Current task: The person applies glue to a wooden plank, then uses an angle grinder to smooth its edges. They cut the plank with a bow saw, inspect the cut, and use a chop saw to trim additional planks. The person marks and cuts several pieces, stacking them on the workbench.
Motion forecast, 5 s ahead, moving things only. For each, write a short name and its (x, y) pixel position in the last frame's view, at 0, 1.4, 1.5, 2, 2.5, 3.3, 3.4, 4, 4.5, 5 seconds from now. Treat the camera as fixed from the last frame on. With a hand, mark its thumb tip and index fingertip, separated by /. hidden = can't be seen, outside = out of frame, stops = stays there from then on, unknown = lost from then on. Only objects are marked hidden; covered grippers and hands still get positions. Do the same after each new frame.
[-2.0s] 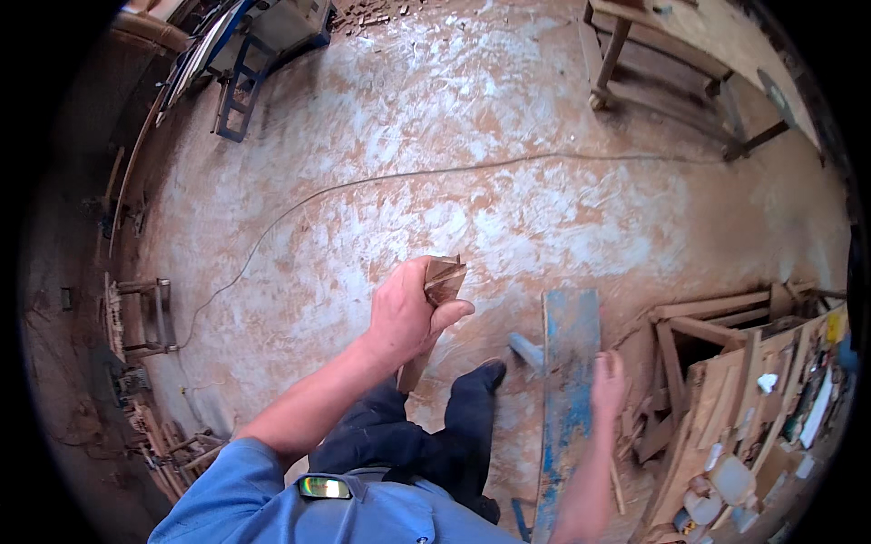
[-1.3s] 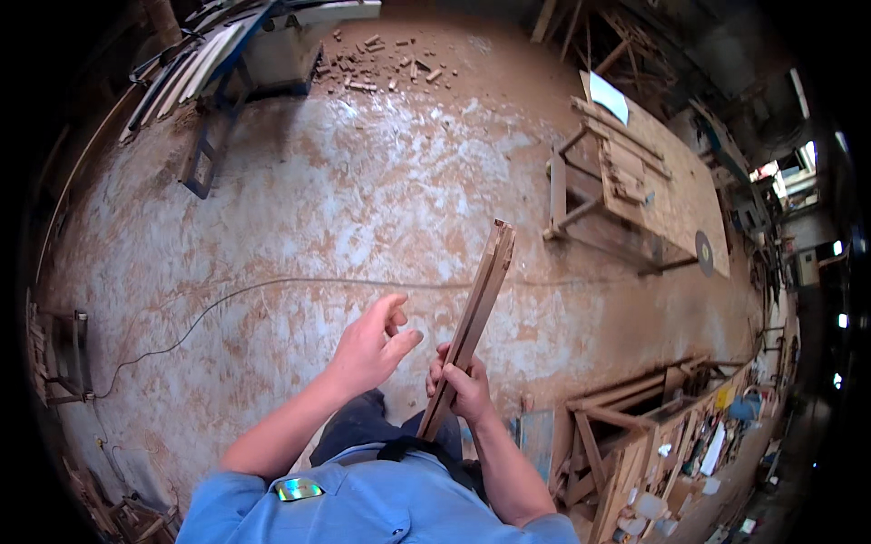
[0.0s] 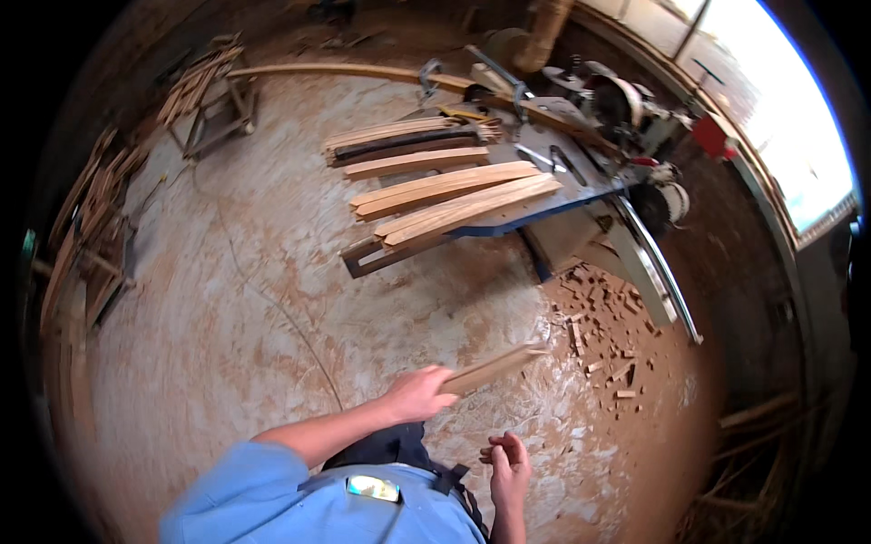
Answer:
grooved wooden plank: (470, 377) (420, 191) (422, 184) stops
light wooden plank: (415, 162) (415, 162) (416, 164) (392, 170) (361, 216) (330, 238) (324, 243) (284, 263) (336, 278) (347, 332)
left hand: (455, 399)/(452, 375) (428, 186)/(430, 174) (425, 178)/(427, 166) (388, 181)/(384, 179) (383, 221)/(352, 226) (300, 250)/(299, 248) (301, 252)/(300, 249) (314, 243)/(282, 232) (325, 263)/(298, 249) (367, 316)/(341, 335)
right hand: (495, 446)/(502, 431) (547, 239)/(542, 240) (547, 233)/(542, 235) (544, 231)/(540, 236) (543, 214)/(537, 217) (525, 227)/(517, 230) (525, 230)/(518, 233) (509, 229)/(502, 232) (502, 229)/(495, 234) (511, 240)/(504, 245)

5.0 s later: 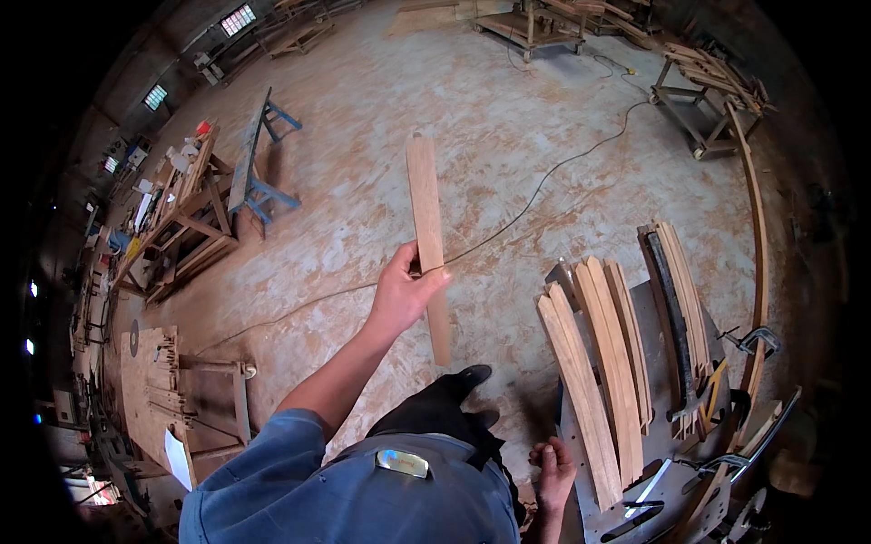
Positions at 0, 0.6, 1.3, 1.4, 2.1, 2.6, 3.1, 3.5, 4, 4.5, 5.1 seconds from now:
light wooden plank: (430, 252) (429, 283) (504, 297) (516, 294) (547, 277) (575, 293) (667, 390) (678, 491) (699, 510) (669, 537) (669, 530)
left hand: (449, 273)/(435, 248) (441, 302)/(437, 274) (505, 324)/(506, 292) (514, 320)/(515, 286) (531, 293)/(542, 259) (552, 285)/(584, 270) (647, 387)/(691, 391) (669, 506)/(688, 504) (684, 529)/(688, 534) outside outside/(663, 543)
right hand: (548, 447)/(547, 439) (553, 447)/(554, 438) (560, 452)/(561, 443) (560, 453)/(562, 446) (540, 447)/(542, 443) (528, 458)/(531, 454) (549, 501)/(550, 495) outside outside stops

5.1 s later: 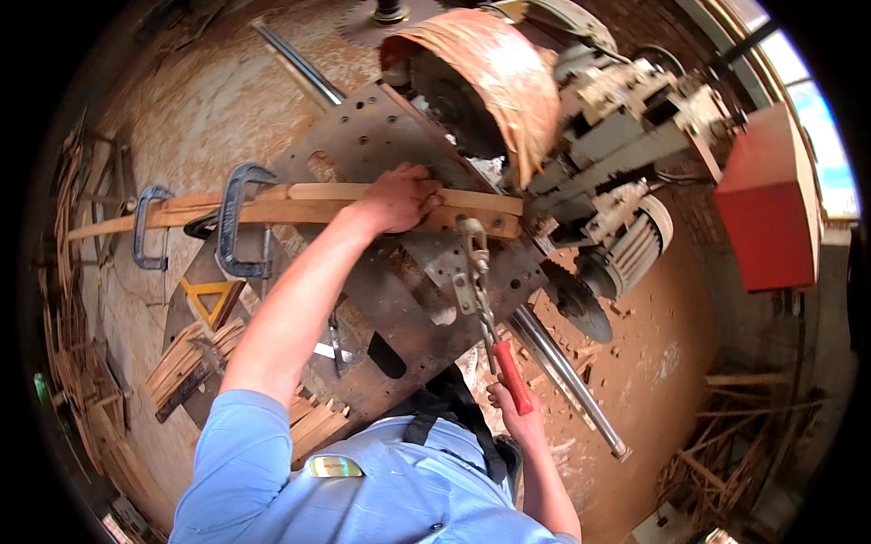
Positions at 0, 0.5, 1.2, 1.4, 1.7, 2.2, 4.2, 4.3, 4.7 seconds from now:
light wooden plank: (406, 196) (414, 196) (399, 190) (394, 191) (404, 192) (393, 185) (344, 125) (341, 123) (320, 105)
slotted steel sliding table: (365, 279) (365, 279) (365, 279) (365, 279) (365, 279) (365, 279) (318, 216) (316, 213) (297, 194)
left hand: (438, 206)/(437, 184) (419, 231)/(424, 180) (410, 230)/(411, 181) (406, 230)/(409, 181) (426, 227)/(424, 182) (415, 223)/(418, 177) (365, 156)/(365, 118) (363, 154)/(364, 116) (332, 132)/(338, 97)
right hand: (495, 388)/(498, 376) (613, 375)/(607, 368) (784, 233)/(775, 223) (787, 227)/(774, 219) (799, 248)/(796, 232) (806, 243)/(797, 233) (362, 274)/(380, 270) (361, 271)/(379, 268) (335, 243)/(360, 243)

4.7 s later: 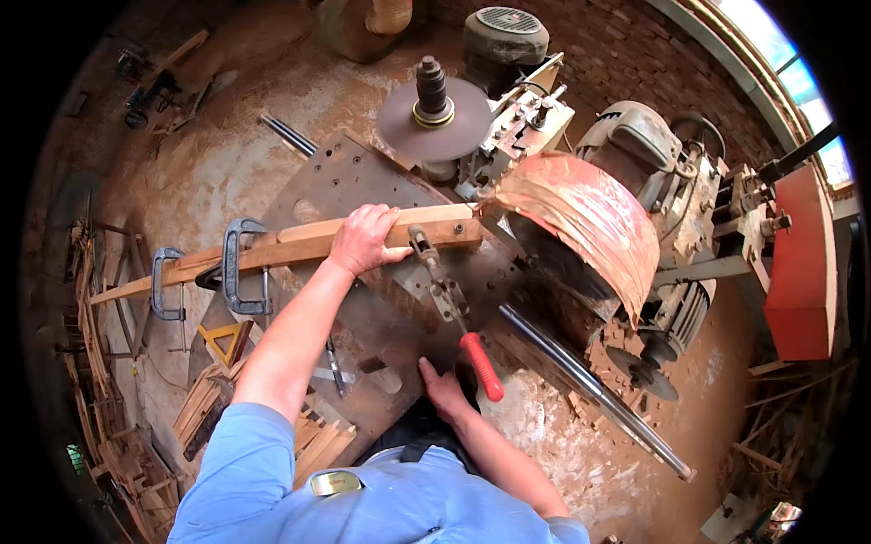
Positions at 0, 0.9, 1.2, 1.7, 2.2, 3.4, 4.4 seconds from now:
light wooden plank: (377, 220) (321, 178) (308, 166) (298, 158) (232, 163) (284, 389) (383, 441)
slotted steel sliding table: (357, 299) (306, 252) (292, 239) (272, 219) (259, 224) (310, 295) (383, 400)
left hand: (398, 250)/(396, 210) (344, 201)/(337, 167) (327, 185)/(322, 156) (285, 156)/(272, 163) (222, 184)/(212, 171) (285, 451)/(267, 440) (384, 495)/(357, 479)
right hand: (422, 357)/(440, 346) (361, 306)/(385, 300) (343, 287)/(364, 287) (322, 263)/(344, 262) (324, 257)/(343, 259) (389, 331)/(389, 333) (806, 327)/(800, 326)

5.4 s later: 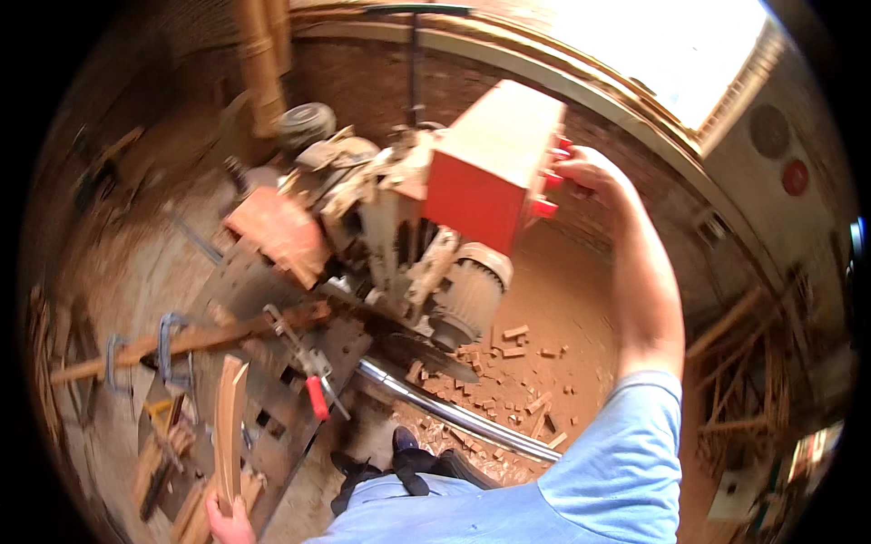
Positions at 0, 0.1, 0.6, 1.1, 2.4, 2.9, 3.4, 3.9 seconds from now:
grooved wooden plank: (162, 460) (162, 460) (162, 460) (162, 460) (196, 504) (223, 512) (241, 518) (247, 520)
light wooden plank: (229, 442) (235, 445) (259, 462) (298, 484) outside (179, 521) (198, 490) (184, 495)
left hand: (236, 498)/(218, 485) (242, 503)/(221, 493) (269, 518)/(251, 513) (283, 531)/(295, 523) outside (177, 543)/(165, 534) (192, 509)/(180, 500) (168, 514)/(159, 505)
right hand: (553, 170)/(559, 173) (574, 175)/(570, 177) (631, 144)/(624, 126) (391, 379)/(388, 355) (206, 493)/(207, 488) (248, 499)/(235, 484) (279, 511)/(260, 498) (284, 519)/(267, 504)

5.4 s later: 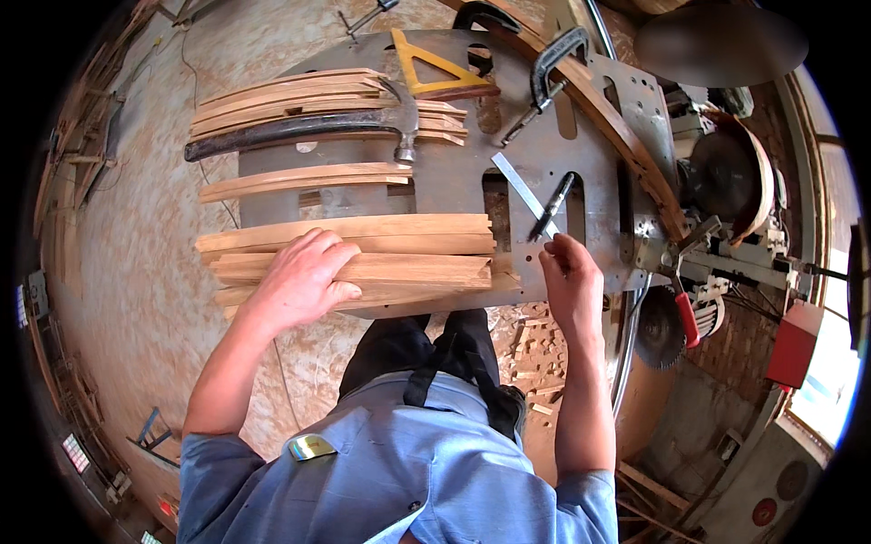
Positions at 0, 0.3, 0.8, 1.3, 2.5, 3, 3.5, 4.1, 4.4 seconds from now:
grooved wooden plank: (354, 268) (357, 266) (353, 270) (359, 261) (406, 278) (423, 269) (450, 270) stops
black marker pen: (551, 207) (551, 207) (560, 195) (558, 216) (585, 274) (534, 316) (491, 299) (561, 321) (568, 307)
steel ruler: (525, 194) (525, 194) (525, 194) (528, 195) (586, 250) (527, 286) (512, 203) (484, 178) (487, 176)
left hand: (353, 296)/(350, 253) (352, 292)/(351, 249) (353, 295)/(356, 253) (355, 283)/(362, 243) (408, 298)/(396, 264) (421, 288)/(405, 249) (496, 209)/(501, 215) stops
right hand: (542, 257)/(553, 237) (546, 221)/(573, 210) (553, 211)/(570, 198) (551, 226)/(562, 222) (559, 285)/(557, 286) (514, 328)/(513, 331) (472, 309)/(475, 301) (564, 308)/(528, 300) (548, 290)/(545, 281)

